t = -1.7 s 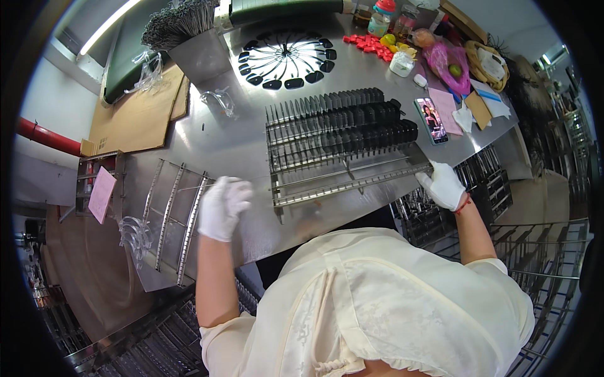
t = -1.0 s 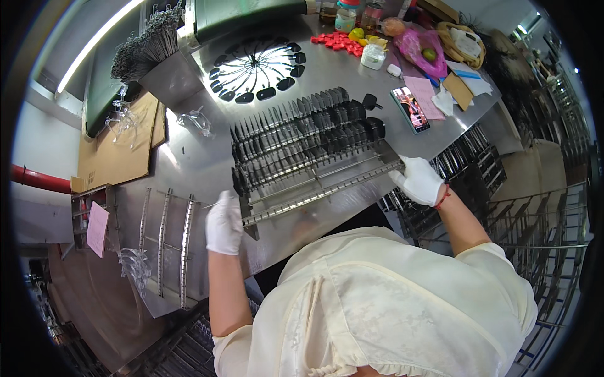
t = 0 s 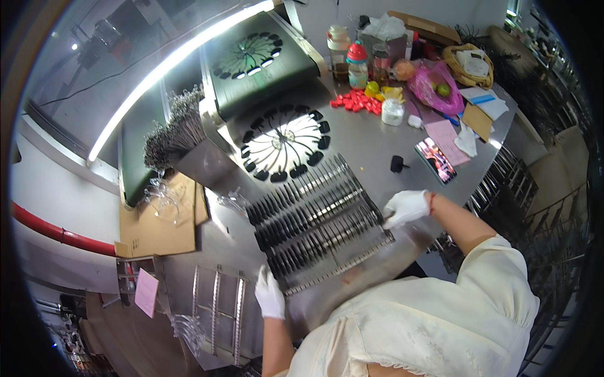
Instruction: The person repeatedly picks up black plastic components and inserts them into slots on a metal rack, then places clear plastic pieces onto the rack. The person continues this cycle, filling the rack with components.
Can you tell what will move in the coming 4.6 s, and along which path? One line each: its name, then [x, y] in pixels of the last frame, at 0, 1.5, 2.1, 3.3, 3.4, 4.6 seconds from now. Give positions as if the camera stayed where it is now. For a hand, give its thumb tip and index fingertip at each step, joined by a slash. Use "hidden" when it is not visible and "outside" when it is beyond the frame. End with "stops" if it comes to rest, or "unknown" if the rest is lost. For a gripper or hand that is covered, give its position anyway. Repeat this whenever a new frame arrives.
metal rack of black lenses: [316, 224] [322, 205] stops
clear plastic lens molding: [164, 200] [168, 216] [179, 198] [170, 359] [171, 356] hidden
left hand: [272, 273]/[266, 263] [250, 323]/[237, 316] [246, 332]/[236, 325] [193, 346]/[199, 343] [192, 347]/[201, 347] [198, 314]/[182, 299]
right hand: [383, 219]/[384, 214] [184, 210]/[195, 195] [175, 187]/[183, 183] [186, 321]/[192, 316] [189, 318]/[194, 312] [167, 205]/[166, 197]

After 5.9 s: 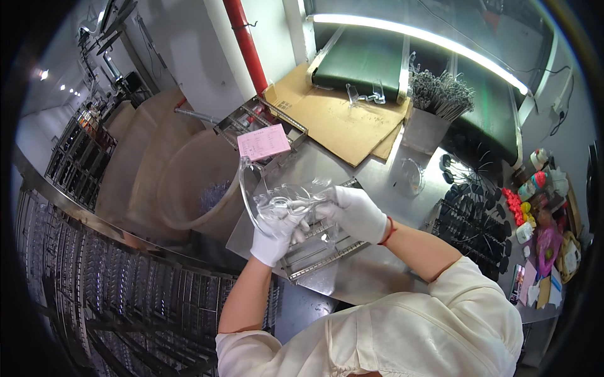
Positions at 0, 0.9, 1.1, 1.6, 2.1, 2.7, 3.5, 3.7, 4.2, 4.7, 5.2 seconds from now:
clear plastic lens molding: [288, 203] [304, 192] [331, 171] [326, 164] hidden hidden hidden hidden hidden hidden hidden
clear plastic lens molding: [366, 95] [366, 95] [366, 95] [366, 95] [364, 97] [275, 162] [301, 181] [269, 178] [280, 172] [350, 163] [334, 177]
left hand: [295, 203]/[302, 206] [296, 212]/[303, 223] [181, 161]/[198, 152] [321, 196]/[316, 160] [323, 216]/[323, 186] [290, 171]/[290, 167] [300, 200]/[304, 203] [277, 190]/[283, 199] [278, 194]/[281, 197] [216, 156]/[234, 155] [288, 150]/[280, 139]
right hand: [319, 201]/[313, 193] [310, 190]/[310, 191] [329, 178]/[335, 184] [326, 166]/[333, 170] [379, 102]/[375, 107] [317, 177]/[307, 183] [328, 197]/[323, 205] [342, 175]/[341, 180] [327, 180]/[338, 188] [343, 163]/[342, 171] [329, 174]/[340, 179]

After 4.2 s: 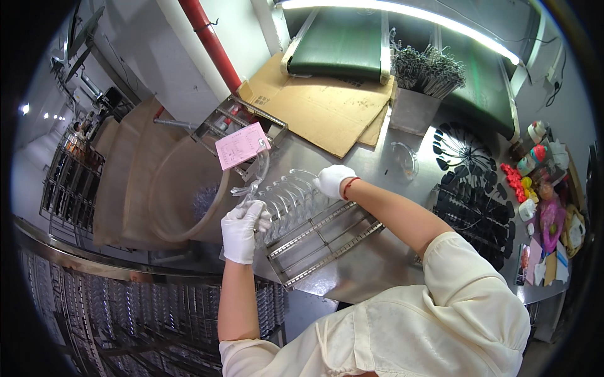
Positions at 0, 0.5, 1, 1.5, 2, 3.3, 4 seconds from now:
spoked wheel of black lenses: [474, 196] [474, 196] [474, 196] [474, 196] [474, 196] [468, 217] [458, 153]
clear plastic lens molding: [253, 184] [332, 160] [321, 172] hidden hidden hidden hidden
curved clear plastic lens: [404, 159] [404, 159] [404, 159] [388, 153] [319, 170] hidden hidden
left hand: [259, 201]/[264, 204] [191, 171]/[209, 166] [263, 154]/[255, 142] [321, 194]/[308, 163] [289, 180]/[277, 154] unknown
right hand: [313, 176]/[326, 183] [327, 159]/[327, 166] [315, 169]/[327, 172] [382, 143]/[382, 145] [319, 164]/[325, 167] [480, 236]/[482, 238] [471, 163]/[471, 160]

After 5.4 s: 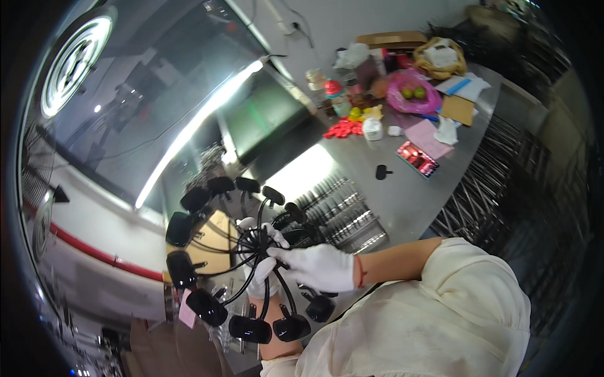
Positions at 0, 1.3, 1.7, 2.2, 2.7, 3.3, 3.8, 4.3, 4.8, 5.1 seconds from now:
spoked wheel of black lenses: [257, 247] [281, 299] [240, 295] [256, 297] [258, 298] [265, 295] [275, 304] [250, 301] [237, 295] [262, 313]
spoked wheel of black lenses: [257, 250] [282, 300] [241, 296] [256, 297] [259, 299] [265, 297] [276, 306] [251, 303] [238, 297] [263, 315]
stack of black lenses: hidden hidden hidden hidden hidden hidden hidden [281, 216] [332, 276] [332, 279]
single black lens: hidden hidden [380, 176] [380, 183] [384, 184] [385, 182] [393, 175] stops
left hand: [272, 262]/[253, 226] [286, 316]/[282, 285] [269, 290]/[251, 261] [290, 297]/[275, 263] [291, 309]/[281, 270] [274, 327]/[272, 280] [288, 323]/[281, 280] [290, 325]/[279, 288] [273, 327]/[255, 285] [280, 343]/[283, 298]
right hand: [289, 266]/[273, 250] [340, 262]/[330, 263] [380, 174]/[370, 175] [383, 188]/[375, 185] [393, 187]/[377, 186] [390, 184]/[383, 181] [289, 236]/[267, 235] [291, 242]/[276, 234] [338, 283]/[334, 289] [271, 270]/[258, 257]

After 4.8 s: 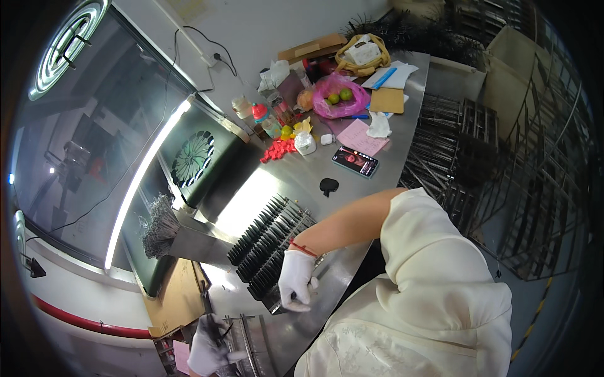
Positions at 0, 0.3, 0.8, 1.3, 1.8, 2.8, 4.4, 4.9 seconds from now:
spoked wheel of black lenses: [215, 335] [242, 346] [218, 334] [204, 320] [217, 305] [221, 310] [215, 296] [227, 288]
spoked wheel of black lenses: [215, 336] [242, 348] [218, 336] [204, 322] [217, 307] [221, 312] [215, 298] [227, 290]
stack of black lenses: [294, 297] [295, 299] [296, 303] [297, 306] [297, 317] [245, 270] [274, 291] [285, 295]
left hand: [255, 357]/[226, 322] [266, 370]/[256, 327] [237, 336]/[215, 311] [220, 314]/[189, 301] [231, 309]/[224, 289] [205, 309]/[198, 283] [234, 286]/[186, 267] [248, 281]/[199, 258]
right hand: [302, 302]/[300, 308] [233, 305]/[218, 296] [242, 299]/[234, 296] [297, 321]/[291, 325] [279, 324]/[282, 327] [254, 278]/[244, 274] [277, 305]/[266, 299] [282, 304]/[272, 303]

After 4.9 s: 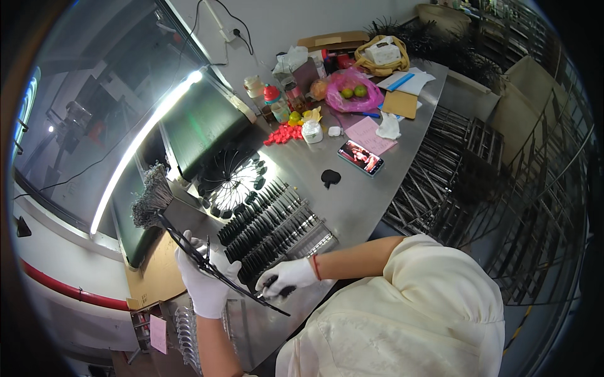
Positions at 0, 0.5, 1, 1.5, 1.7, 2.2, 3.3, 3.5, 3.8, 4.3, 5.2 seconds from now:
spoked wheel of black lenses: [215, 269] [237, 249] [230, 264] [276, 53] outside hidden hidden hidden hidden hidden hidden
spoked wheel of black lenses: [215, 270] [238, 250] [230, 266] [276, 55] outside hidden hidden hidden hidden hidden hidden
stack of black lenses: [272, 283] [295, 284] [301, 290] [302, 283] [290, 302] hidden [285, 288] [276, 274] [265, 285] [270, 289] [279, 279]
stack of black lenses: hidden hidden hidden hidden hidden hidden hidden [281, 299] [262, 313] [260, 309] [278, 309]
left hand: [238, 263]/[190, 234] [252, 252]/[212, 217] [242, 265]/[217, 239] [129, 249]/[133, 236] [208, 100]/[223, 83] [293, 263]/[300, 269] [296, 293]/[300, 282] [288, 296]/[290, 286] [260, 304]/[266, 296] [258, 300]/[264, 292] [274, 298]/[261, 284]
right hand: [268, 291]/[257, 289] [275, 289]/[258, 282] [283, 292]/[269, 294] [283, 288]/[268, 278] [287, 309]/[271, 306] [294, 260]/[291, 255] [289, 300]/[266, 280] [284, 289]/[264, 269] [271, 293]/[254, 283] [280, 293]/[262, 289] [303, 275]/[281, 271]

